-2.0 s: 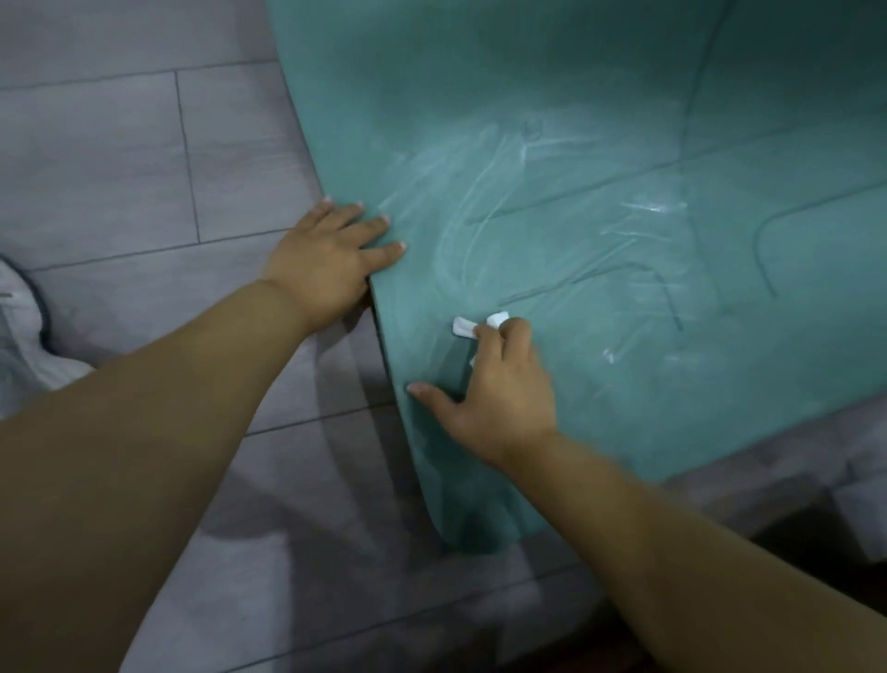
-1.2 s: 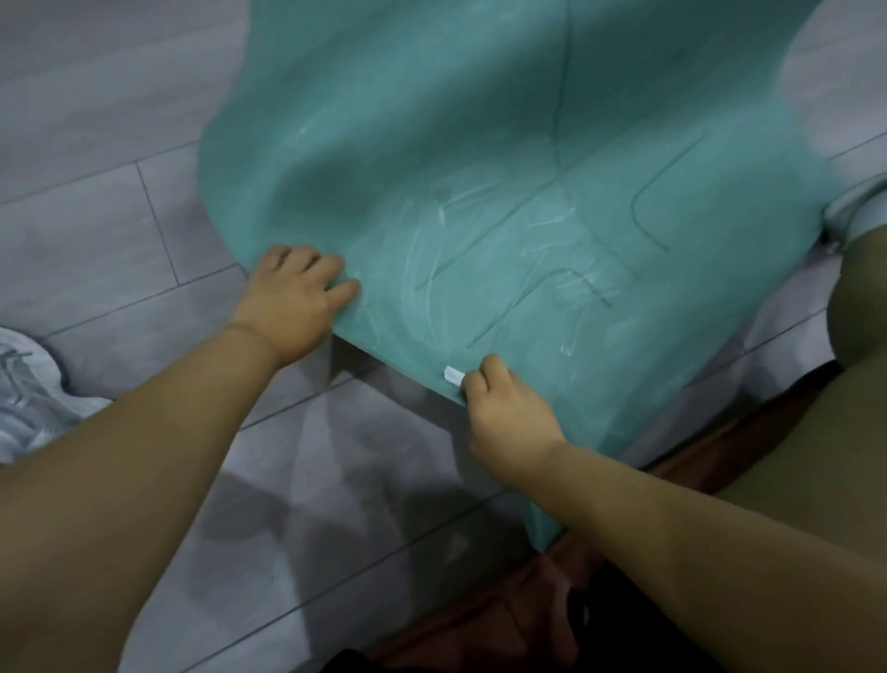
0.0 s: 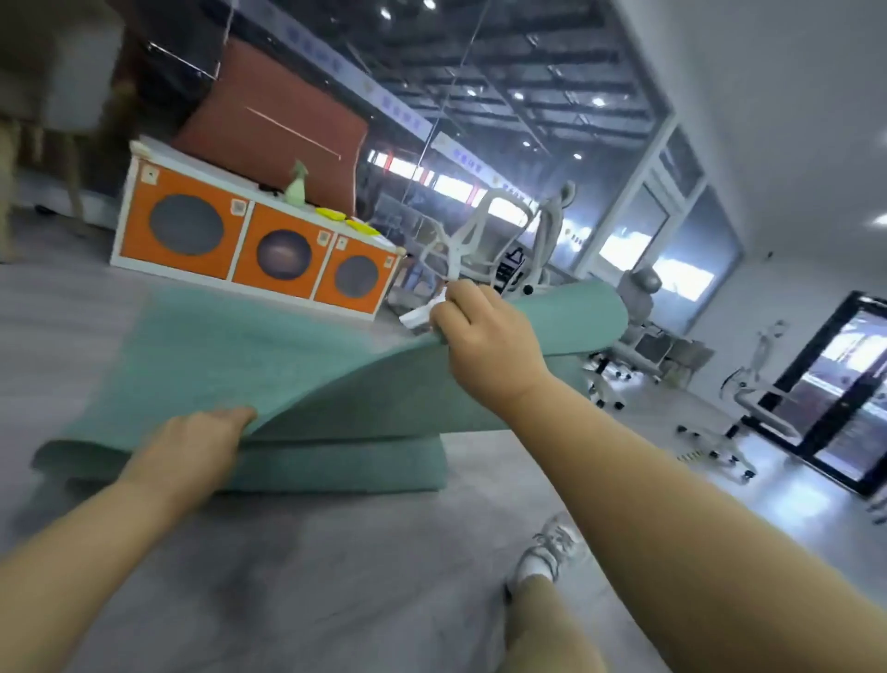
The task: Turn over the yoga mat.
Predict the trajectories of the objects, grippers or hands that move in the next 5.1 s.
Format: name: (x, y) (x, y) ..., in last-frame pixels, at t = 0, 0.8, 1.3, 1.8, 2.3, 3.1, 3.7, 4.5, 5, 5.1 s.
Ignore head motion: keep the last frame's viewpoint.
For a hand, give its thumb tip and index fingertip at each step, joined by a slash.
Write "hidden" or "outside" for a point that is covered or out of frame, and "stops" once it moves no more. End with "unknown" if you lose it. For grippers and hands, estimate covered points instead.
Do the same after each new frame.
green yoga mat: (346, 382) (447, 445) (439, 457) (432, 455) (422, 439) (387, 446) (407, 443) (284, 450) (12, 483) (60, 485)
white wet wipe: (421, 315) (610, 593) (538, 624) (513, 606) (421, 521) (354, 544) (464, 523) hidden hidden hidden
left hand: (225, 439)/(248, 419) (410, 566)/(409, 561) (370, 563)/(381, 552) (365, 560)/(382, 549) (284, 513)/(312, 474) (257, 570)/(275, 508) (287, 468)/(311, 460) outside/(26, 333) outside outside
right hand: (463, 321)/(452, 326) (543, 577)/(538, 564) (540, 601)/(566, 598) (521, 598)/(524, 615) (423, 507)/(432, 500) (359, 562)/(354, 527) (466, 527)/(455, 508) (341, 533)/(323, 500) (302, 460)/(278, 429) (324, 445)/(301, 419)

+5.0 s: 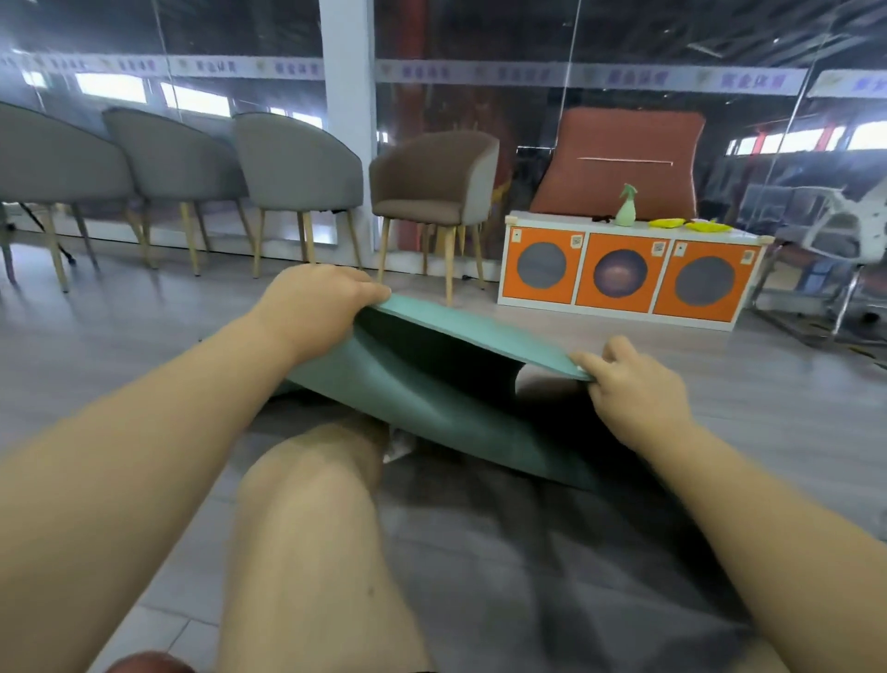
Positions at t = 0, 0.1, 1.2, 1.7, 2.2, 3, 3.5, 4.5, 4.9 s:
green yoga mat: (457, 361) (470, 365) (487, 415) (480, 397) (526, 382) (659, 442) (632, 445) (536, 381) (465, 385)
white wet wipe: hidden hidden (609, 486) (678, 421) (746, 364) outside (665, 545) (581, 451) (604, 484)
left hand: (338, 297)/(392, 281) (365, 304)/(401, 293) (490, 491)/(508, 440) (525, 469)/(544, 430) (566, 450)/(595, 417) (688, 577)/(712, 549) (531, 481)/(565, 476) (405, 385)/(443, 380) (418, 439)/(456, 426)
right hand: (604, 393)/(584, 367) (621, 382)/(601, 361) (621, 501)/(608, 481) (689, 431)/(678, 425) (757, 372)/(739, 352) outside (642, 553)/(639, 516) (585, 471)/(572, 458) (619, 491)/(595, 462)

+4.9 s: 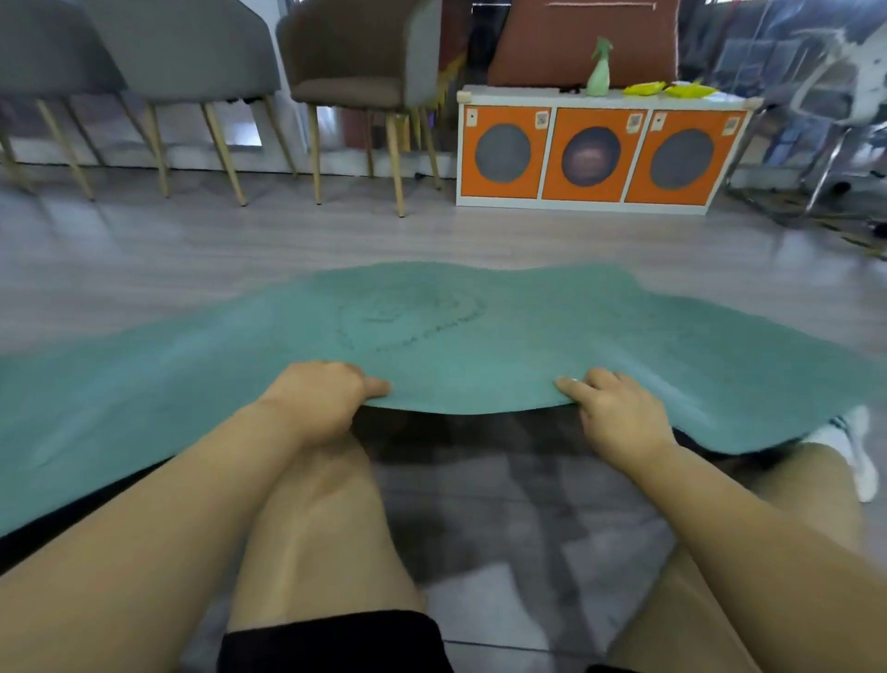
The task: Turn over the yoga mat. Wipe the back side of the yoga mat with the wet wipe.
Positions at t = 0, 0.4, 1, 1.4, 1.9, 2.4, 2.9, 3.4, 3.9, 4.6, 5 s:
green yoga mat: (413, 316) (416, 339) (402, 368) (398, 369) (412, 386) stops
white wet wipe: (576, 421) (596, 445) (622, 475) (616, 494) (647, 517) (633, 511) (614, 528) (642, 507) (626, 467) (565, 440) (615, 415)
left hand: (348, 405)/(397, 379) (477, 444)/(458, 433) (472, 544)/(477, 506) (498, 539)/(496, 532) (511, 551)/(512, 552) (513, 525)/(511, 489) (515, 527)/(513, 486) (517, 525)/(508, 453) (494, 470)/(489, 420) (493, 467)/(486, 412) (493, 466)/(486, 412)
right hand: (594, 431)/(566, 401) (561, 455)/(542, 439) (623, 497)/(601, 456) (639, 505)/(624, 470) (665, 528)/(656, 509) (626, 520)/(630, 522) (623, 527)/(622, 520) (649, 504)/(652, 489) (627, 469)/(628, 463) (572, 454)/(569, 440) (613, 420)/(616, 413)

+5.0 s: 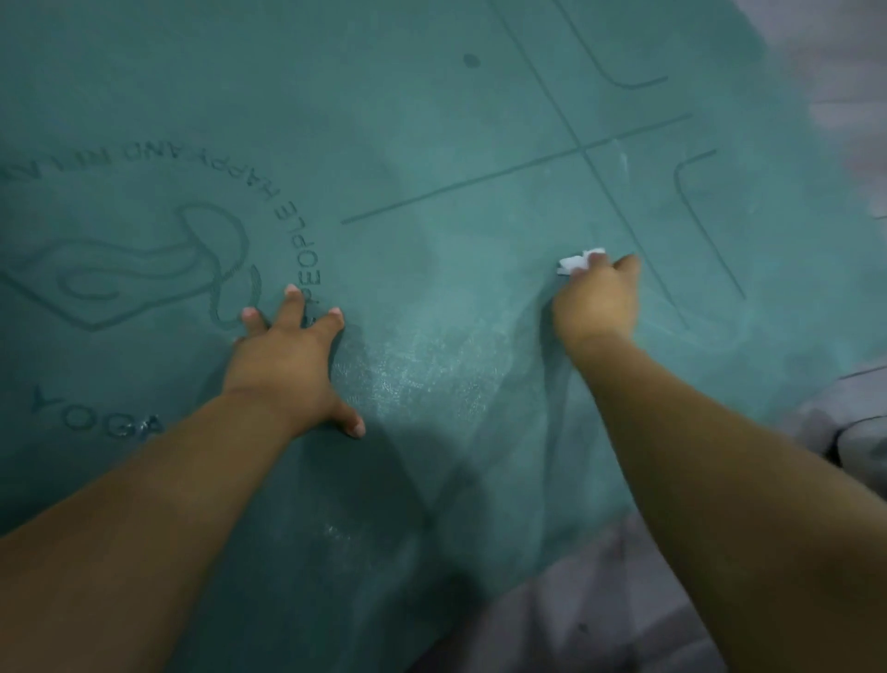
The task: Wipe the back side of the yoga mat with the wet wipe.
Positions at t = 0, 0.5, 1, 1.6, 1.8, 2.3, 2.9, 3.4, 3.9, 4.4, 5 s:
white wet wipe: (579, 262) (557, 231) (504, 200) (504, 172) (371, 231) (430, 225) (259, 300) (305, 361) (356, 378) (438, 385) (435, 481)
left hand: (371, 434)/(340, 305) (375, 433)/(341, 301) (374, 430)/(340, 298) (374, 427)/(341, 294) (374, 428)/(342, 297) (369, 431)/(333, 319) (280, 428)/(222, 292) (278, 426)/(219, 287) (278, 429)/(216, 290) (275, 429)/(220, 307) (338, 566)/(291, 439)
right hand: (576, 276)/(579, 254) (559, 237)/(560, 221) (519, 214)/(505, 199) (507, 180)/(500, 165) (393, 245)/(378, 225) (447, 234)/(446, 215) (268, 302)/(259, 271) (315, 389)/(318, 357) (361, 398)/(360, 378) (438, 401)/(442, 377) (444, 502)/(439, 463)

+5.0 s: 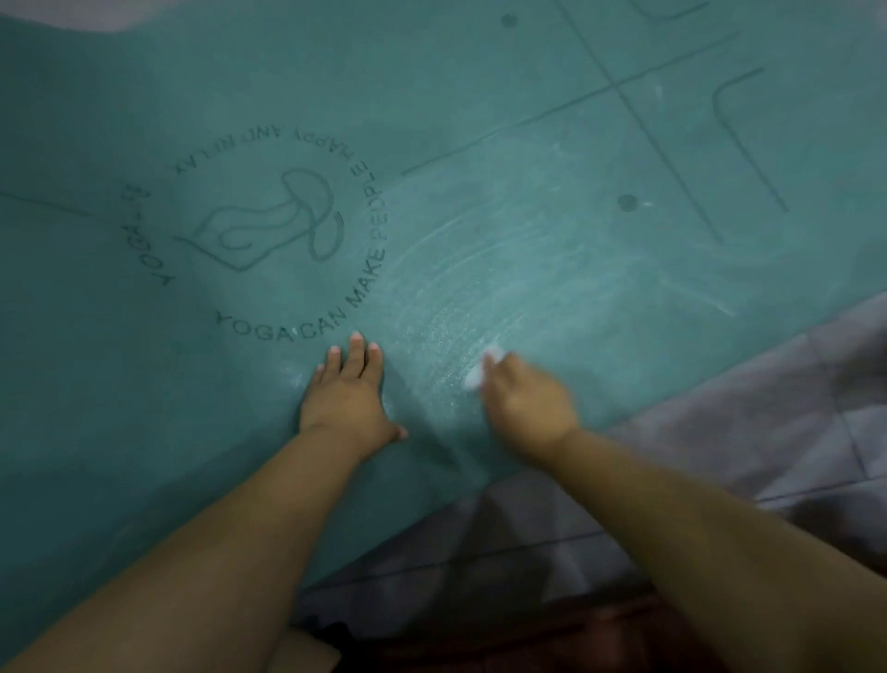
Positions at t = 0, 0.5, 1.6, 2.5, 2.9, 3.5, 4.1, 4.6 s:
green yoga mat: (263, 226) (263, 226) (263, 226) (271, 222) (290, 169) (498, 84) (463, 190) (463, 190)
white wet wipe: (482, 368) (596, 340) (611, 394) (554, 393) (728, 248) outside (789, 327) (617, 259)
left hand: (409, 426)/(371, 333) (408, 425)/(373, 331) (395, 509)/(379, 399) (400, 504)/(415, 454) (471, 433)/(499, 358) (830, 388)/(853, 349) (596, 426)/(576, 381) (448, 342)/(406, 243)
right hand: (490, 383)/(486, 355) (583, 358)/(598, 335) (622, 412)/(620, 381) (566, 409)/(543, 373) (743, 273)/(708, 223) outside (816, 322)/(774, 315) (637, 260)/(610, 239)

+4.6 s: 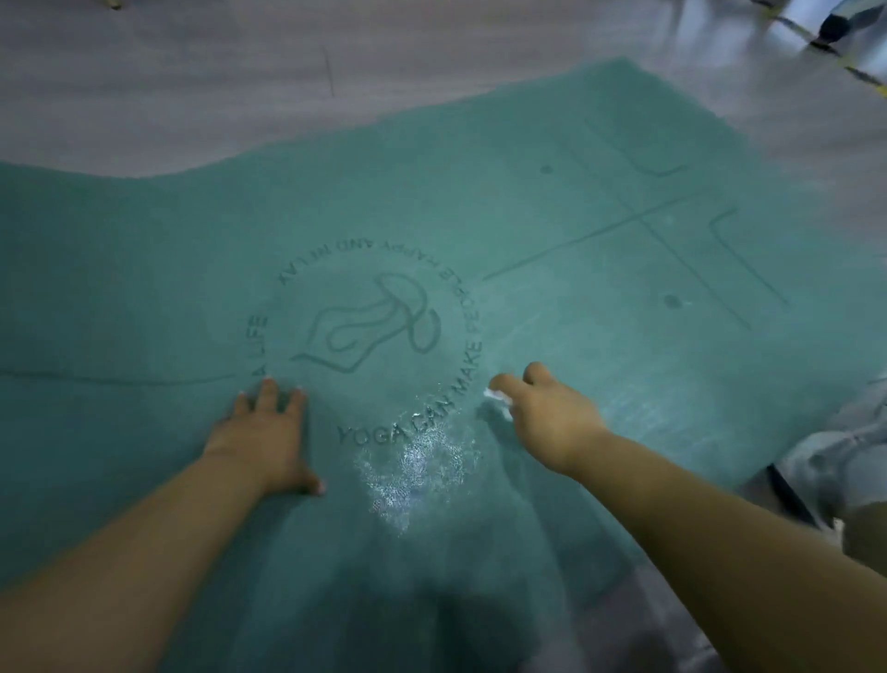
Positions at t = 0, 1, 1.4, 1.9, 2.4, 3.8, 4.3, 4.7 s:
white wet wipe: (498, 400) (401, 329) (452, 315) (451, 347) (471, 363) (586, 428) (494, 497) (510, 495)
left hand: (331, 491)/(297, 383) (336, 491)/(300, 374) (336, 489)/(302, 373) (332, 492)/(299, 373) (332, 490)/(299, 372) (318, 471)/(336, 416) (373, 608)/(374, 511) (373, 599)/(372, 514)
right hand: (514, 402)/(491, 380) (426, 342)/(406, 329) (462, 328)/(459, 310) (451, 366)/(447, 352) (471, 383)/(473, 380) (594, 443)/(594, 449) (506, 521)/(499, 516) (510, 520)/(513, 503)

